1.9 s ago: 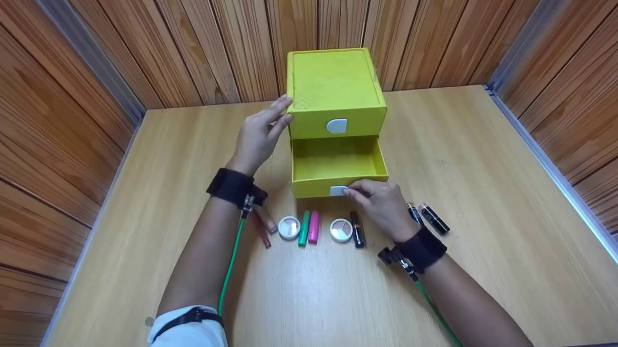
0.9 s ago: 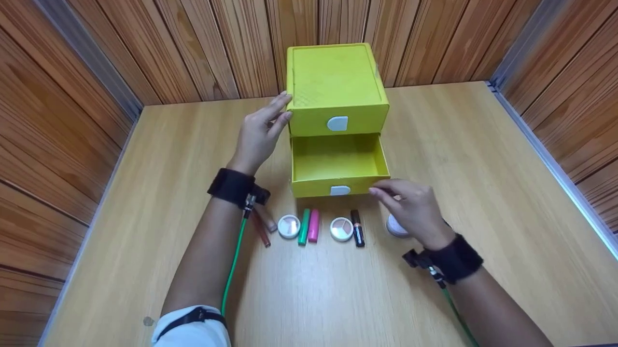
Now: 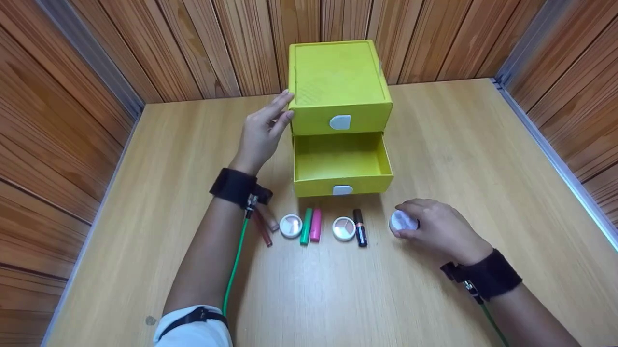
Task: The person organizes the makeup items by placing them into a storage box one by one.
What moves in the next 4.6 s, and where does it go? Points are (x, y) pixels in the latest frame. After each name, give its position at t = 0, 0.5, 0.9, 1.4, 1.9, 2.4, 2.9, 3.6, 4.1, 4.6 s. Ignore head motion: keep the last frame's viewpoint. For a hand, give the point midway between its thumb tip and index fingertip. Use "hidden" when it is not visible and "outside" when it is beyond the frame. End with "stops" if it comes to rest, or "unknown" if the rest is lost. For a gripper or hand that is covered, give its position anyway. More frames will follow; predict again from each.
round compact with shiny pale blue lid: (404, 223) (403, 222) (409, 213) (421, 176) (377, 160) (335, 155) (315, 161) (308, 169) (309, 171) (309, 176)
right hand: (401, 222) (401, 225) (407, 215) (417, 180) (373, 165) (330, 158) (311, 163) (306, 170) stops

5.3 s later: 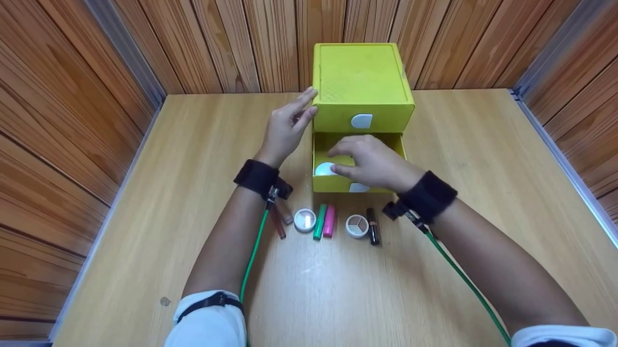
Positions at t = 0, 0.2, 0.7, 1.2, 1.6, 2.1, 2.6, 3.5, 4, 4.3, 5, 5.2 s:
round white three-shade makeup compact: (356, 226) (356, 226) (356, 226) (356, 226) (357, 226) (357, 226) (355, 227) (357, 220) (364, 197) (366, 182) (363, 155) (362, 155)
right hand: (333, 165) (340, 173) (359, 200) (361, 223) (358, 229) (355, 232) (354, 231) (355, 226) (362, 202) (363, 186) (360, 159) (359, 158)

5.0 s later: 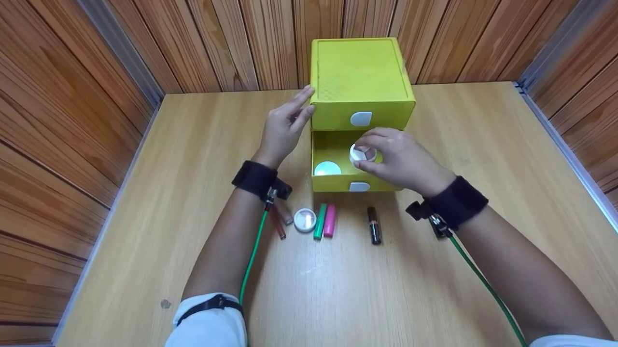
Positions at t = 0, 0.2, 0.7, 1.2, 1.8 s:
round white three-shade makeup compact: (363, 154) (362, 153) (360, 160) (358, 167) (357, 169)
right hand: (359, 158) (359, 157) (356, 163) (355, 167) (354, 171)

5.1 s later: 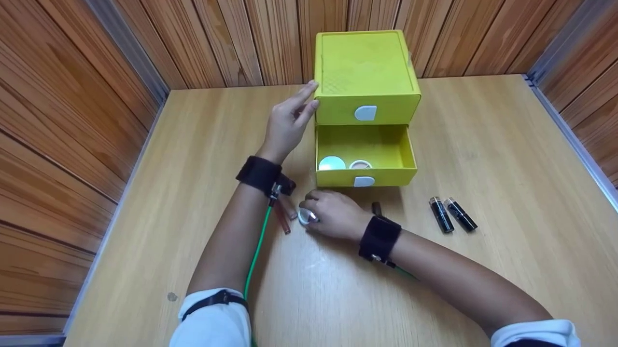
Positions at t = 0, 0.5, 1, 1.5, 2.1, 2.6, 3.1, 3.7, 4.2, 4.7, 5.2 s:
round white eyeshadow compact: (308, 215) (309, 217) (322, 221) (338, 202) (357, 172) (390, 142) (391, 146) (386, 153) (388, 157) (387, 164) hidden
right hand: (308, 219) (307, 221) (320, 226) (337, 208) (357, 172) (388, 141) (391, 147) (383, 155) (388, 159) (390, 166) (393, 166)

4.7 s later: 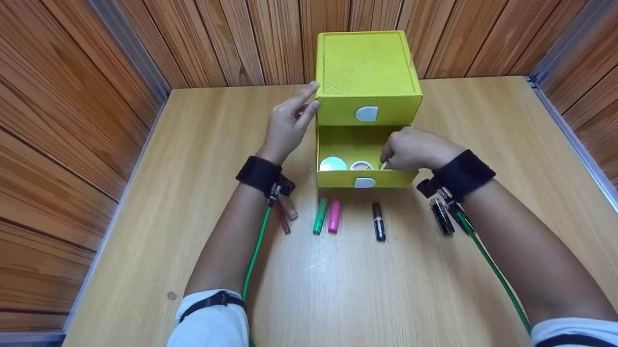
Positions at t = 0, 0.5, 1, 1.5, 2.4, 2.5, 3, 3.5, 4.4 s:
yellow plastic drawer with white tab: (365, 159) (365, 159) (365, 159) (365, 159) (365, 159) (365, 159) (365, 158) (367, 157) (364, 146)
round white eyeshadow compact: (388, 166) hidden hidden hidden (403, 165) stops
left hand: (322, 93) (322, 94) (321, 94) (322, 94) (316, 132) (316, 144) (325, 184) (326, 185) (325, 162)
right hand: (391, 167) (394, 167) (393, 168) (389, 166) (425, 144) (426, 149) (417, 178) (416, 179) (412, 159)

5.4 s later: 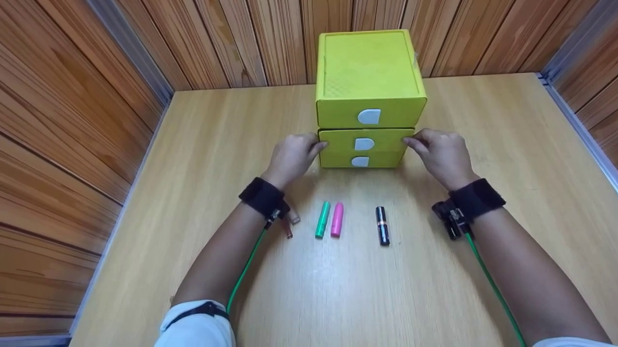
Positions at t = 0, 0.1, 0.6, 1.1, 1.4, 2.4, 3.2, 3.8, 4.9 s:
yellow plastic drawer with white tab: (360, 160) (360, 160) (360, 160) (360, 160) (360, 160) (360, 165) (363, 178) stops
left hand: (325, 149) (325, 148) (324, 146) (322, 147) (326, 140) (324, 141) (324, 141) (324, 142) (319, 127)
right hand: (412, 143) (413, 142) (413, 140) (404, 157) (380, 166) (369, 174) (372, 196) (373, 202) (433, 185)

